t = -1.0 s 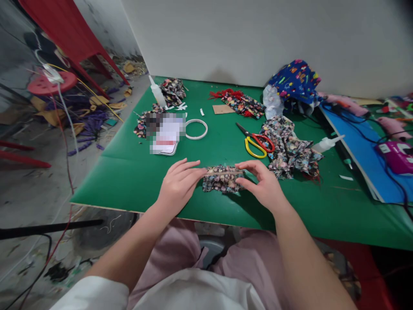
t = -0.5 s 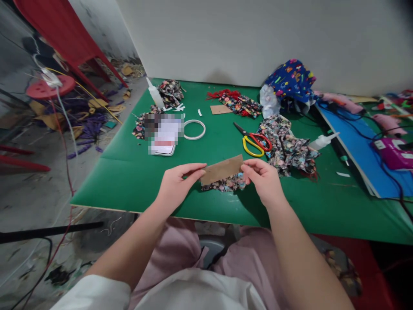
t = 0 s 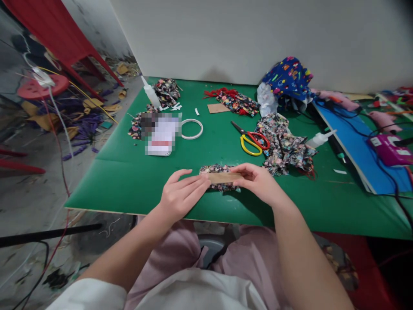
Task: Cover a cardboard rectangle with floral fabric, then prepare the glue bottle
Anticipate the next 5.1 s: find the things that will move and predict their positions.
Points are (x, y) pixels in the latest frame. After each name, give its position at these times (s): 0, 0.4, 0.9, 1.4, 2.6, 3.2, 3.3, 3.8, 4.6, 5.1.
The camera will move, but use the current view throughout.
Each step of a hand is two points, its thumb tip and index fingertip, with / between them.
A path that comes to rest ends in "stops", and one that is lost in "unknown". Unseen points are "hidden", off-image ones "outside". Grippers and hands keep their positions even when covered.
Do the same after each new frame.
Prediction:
left hand: (202, 188)/(212, 185) (200, 181)/(198, 154) (203, 184)/(207, 162) (209, 171)/(206, 150) (206, 176)/(207, 173) (202, 184)/(200, 158) (202, 185)/(204, 161) (202, 174)/(202, 166) (201, 182)/(208, 182) (201, 183)/(204, 160)
right hand: (231, 182)/(230, 173) (231, 181)/(231, 169) (229, 184)/(227, 173) (236, 169)/(234, 176) (235, 173)/(229, 176) (233, 182)/(228, 170) (231, 183)/(227, 170) (237, 174)/(236, 155) (229, 186)/(225, 171) (227, 184)/(223, 168)

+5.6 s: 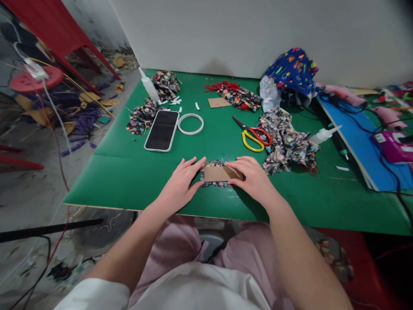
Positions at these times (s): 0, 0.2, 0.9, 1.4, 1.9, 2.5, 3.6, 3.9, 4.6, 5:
left hand: (202, 180)/(206, 159) (203, 181)/(207, 160) (236, 195)/(239, 177) (237, 199)/(239, 182) (242, 201)/(241, 176) unknown
right hand: (228, 182)/(224, 164) (229, 182)/(224, 164) (244, 164)/(240, 164) (242, 163)/(240, 164) (237, 164)/(239, 162) (237, 163)/(239, 162) (243, 178)/(242, 172) (241, 182)/(242, 171) stops

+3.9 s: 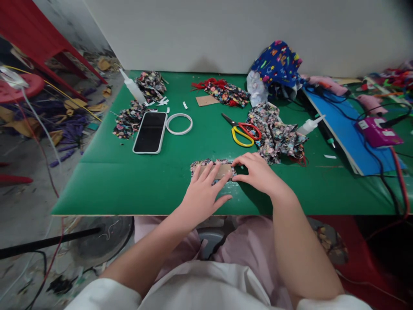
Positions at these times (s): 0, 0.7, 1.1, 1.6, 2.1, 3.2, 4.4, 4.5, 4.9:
left hand: (230, 196)/(231, 174) (235, 201)/(230, 173) (221, 190)/(222, 171) (198, 182)/(204, 168) (197, 180)/(201, 161) (197, 182)/(202, 176) (195, 181)/(200, 174) (197, 180)/(203, 172) (227, 201)/(234, 195)
right hand: (233, 177)/(233, 167) (234, 177)/(233, 168) (235, 177)/(233, 167) (235, 177)/(233, 167) (234, 177)/(233, 167) (221, 178)/(218, 167) (230, 179)/(224, 154) (230, 175)/(227, 153) (230, 178)/(223, 159)

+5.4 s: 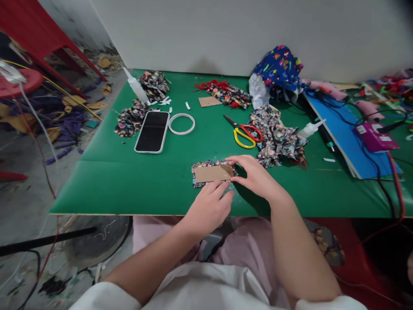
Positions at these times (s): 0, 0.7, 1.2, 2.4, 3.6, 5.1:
white glue bottle with yellow label: (308, 130) (308, 130) (308, 130) (308, 130) (308, 130) (264, 114)
left hand: (230, 201)/(234, 194) (230, 200)/(233, 194) (190, 183)/(198, 176) (236, 201)/(233, 176) (235, 202)/(227, 175) (233, 216)/(228, 175)
right hand: (231, 178)/(225, 160) (231, 178)/(225, 159) (236, 169)/(232, 160) (240, 165)/(227, 162) (226, 170)/(216, 165) (265, 113)/(267, 105)

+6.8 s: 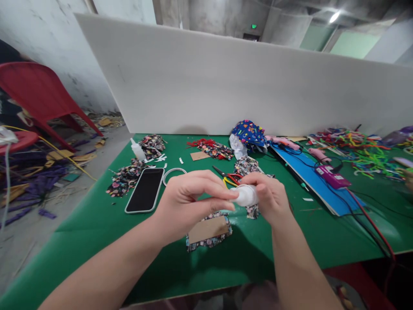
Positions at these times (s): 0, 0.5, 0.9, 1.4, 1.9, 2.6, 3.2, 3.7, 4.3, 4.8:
white glue bottle with yellow label: (248, 195) (256, 194) (256, 191) (255, 191) (256, 189) (254, 188) (250, 186) (253, 186) (251, 187) (249, 190)
left hand: (233, 207)/(241, 200) (232, 207)/(237, 198) (227, 196)/(229, 193) (218, 186)/(220, 193) (217, 187)/(225, 184) (215, 190)/(225, 188) (212, 183)/(218, 187) (206, 185)/(215, 187) (212, 187)/(218, 187) (202, 177)/(207, 177)
right hand: (257, 185)/(240, 193) (269, 206)/(251, 188) (267, 201)/(254, 185) (265, 195)/(256, 186) (265, 189)/(257, 184) (261, 189)/(256, 184) (258, 185)/(253, 183) (260, 184)/(254, 183) (257, 186)/(252, 182) (253, 191)/(250, 184)

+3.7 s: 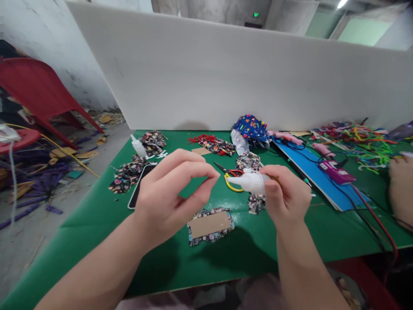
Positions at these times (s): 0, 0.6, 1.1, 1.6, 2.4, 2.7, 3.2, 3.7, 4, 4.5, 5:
white glue bottle with yellow label: (256, 183) (254, 183) (252, 186) (256, 181) (255, 180) (259, 176) (252, 176) (250, 175) (264, 171) (271, 183) (254, 178)
left hand: (209, 182)/(218, 184) (215, 184)/(221, 183) (204, 173)/(210, 173) (213, 186)/(221, 181) (212, 179)/(213, 181) (212, 174)/(214, 179) (217, 169)/(215, 171) (214, 168)/(210, 173) (211, 162)/(211, 165) (250, 204)/(250, 213) (252, 204)/(253, 220)
right hand: (264, 180)/(257, 179) (261, 182)/(255, 179) (257, 188)/(253, 180) (261, 193)/(259, 172) (246, 183)/(259, 173) (252, 188)/(266, 167) (238, 195)/(259, 171) (236, 190)/(255, 171) (257, 175)/(265, 166) (272, 157)/(274, 153) (263, 153)/(235, 162)

